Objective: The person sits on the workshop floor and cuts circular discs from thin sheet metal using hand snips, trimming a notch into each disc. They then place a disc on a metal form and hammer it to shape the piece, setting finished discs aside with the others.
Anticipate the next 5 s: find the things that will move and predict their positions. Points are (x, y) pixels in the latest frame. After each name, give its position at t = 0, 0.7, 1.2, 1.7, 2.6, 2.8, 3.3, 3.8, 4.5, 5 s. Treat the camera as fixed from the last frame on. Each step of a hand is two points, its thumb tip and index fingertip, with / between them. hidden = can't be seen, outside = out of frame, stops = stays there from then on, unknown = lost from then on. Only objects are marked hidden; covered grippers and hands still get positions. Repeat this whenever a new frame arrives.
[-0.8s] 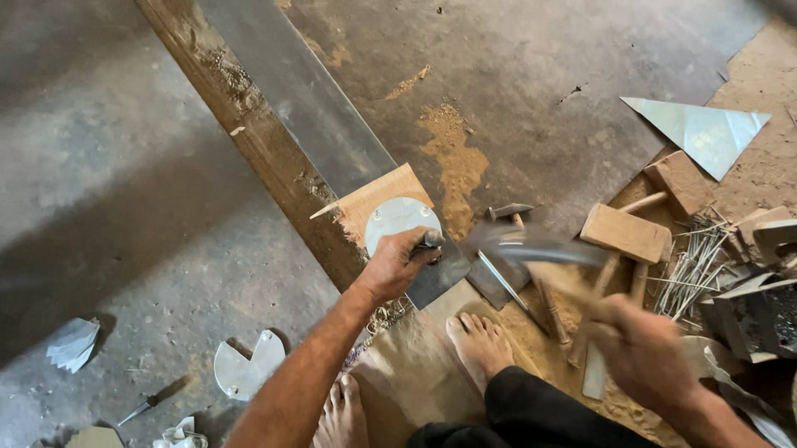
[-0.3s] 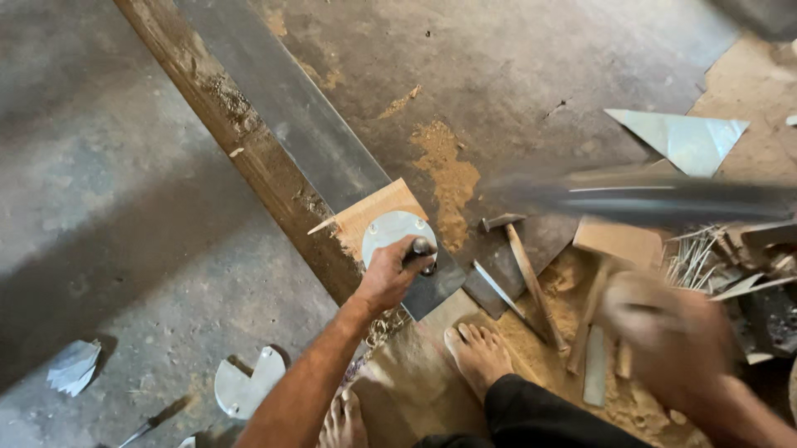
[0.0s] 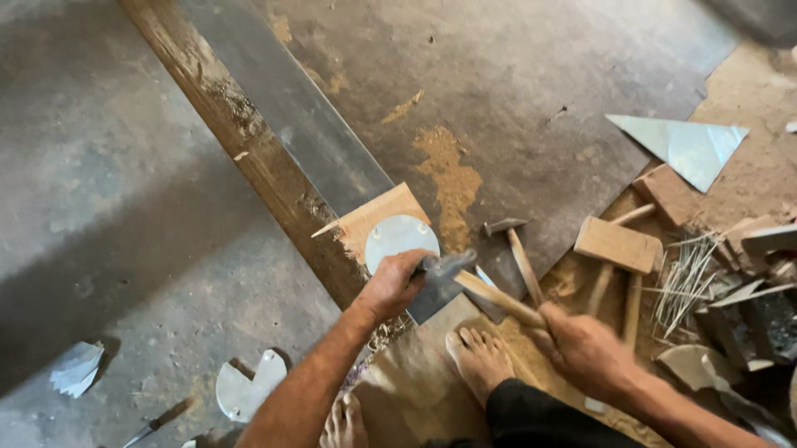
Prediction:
wooden-handled metal hammer: (488, 291) (658, 226) (665, 244) (471, 291) (629, 302) (482, 282) (466, 282) (511, 284) stops
steel punch: (426, 265) (421, 253) (421, 254) (385, 231) (425, 262) (406, 252) (390, 238) (361, 254) (319, 277) (363, 295)
notched sheet metal disc: (400, 241) (400, 241) (400, 241) (408, 239) (401, 238) (401, 238) (406, 236) (403, 240) (386, 282) (421, 297)
small dark metal die: hidden hidden hidden hidden hidden hidden hidden (423, 274) (413, 245) (458, 218)
left hand: (433, 274)/(436, 260) (429, 266)/(429, 257) (427, 269)/(429, 258) (398, 230)/(411, 231) (431, 273)/(432, 259) (421, 249)/(423, 243) (414, 240)/(413, 250) (373, 276)/(381, 267) (346, 273)/(347, 277) (382, 286)/(375, 289)
right hand: (542, 330)/(539, 324) (610, 299)/(590, 303) (585, 311)/(588, 334) (511, 327)/(523, 318) (534, 319)/(540, 309) (528, 324)/(537, 312) (508, 318)/(518, 317) (531, 296)/(544, 290) (414, 255)/(407, 236) (447, 228)/(452, 203)

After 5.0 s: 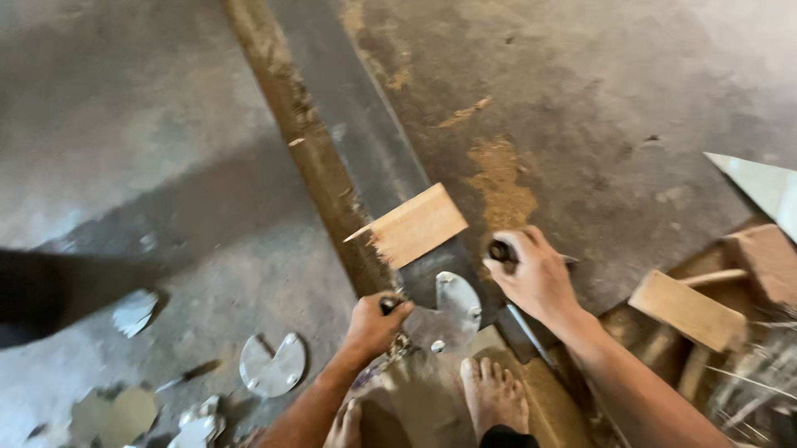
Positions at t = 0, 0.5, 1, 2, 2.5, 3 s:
steel punch: (389, 305) (328, 384) hidden hidden hidden hidden
notched sheet metal disc: (448, 317) (446, 310) (452, 284) stops
small dark metal die: (501, 251) (471, 311) hidden hidden (712, 389) hidden
hand snips: hidden outside outside (435, 353) hidden hidden
left hand: (409, 301)/(402, 301) (344, 385)/(337, 385) outside (447, 321)/(452, 333) unknown
right hand: (486, 258)/(497, 232) (455, 311)/(451, 293) (433, 370)/(438, 363) (512, 331)/(477, 343) (688, 399)/(689, 378) outside

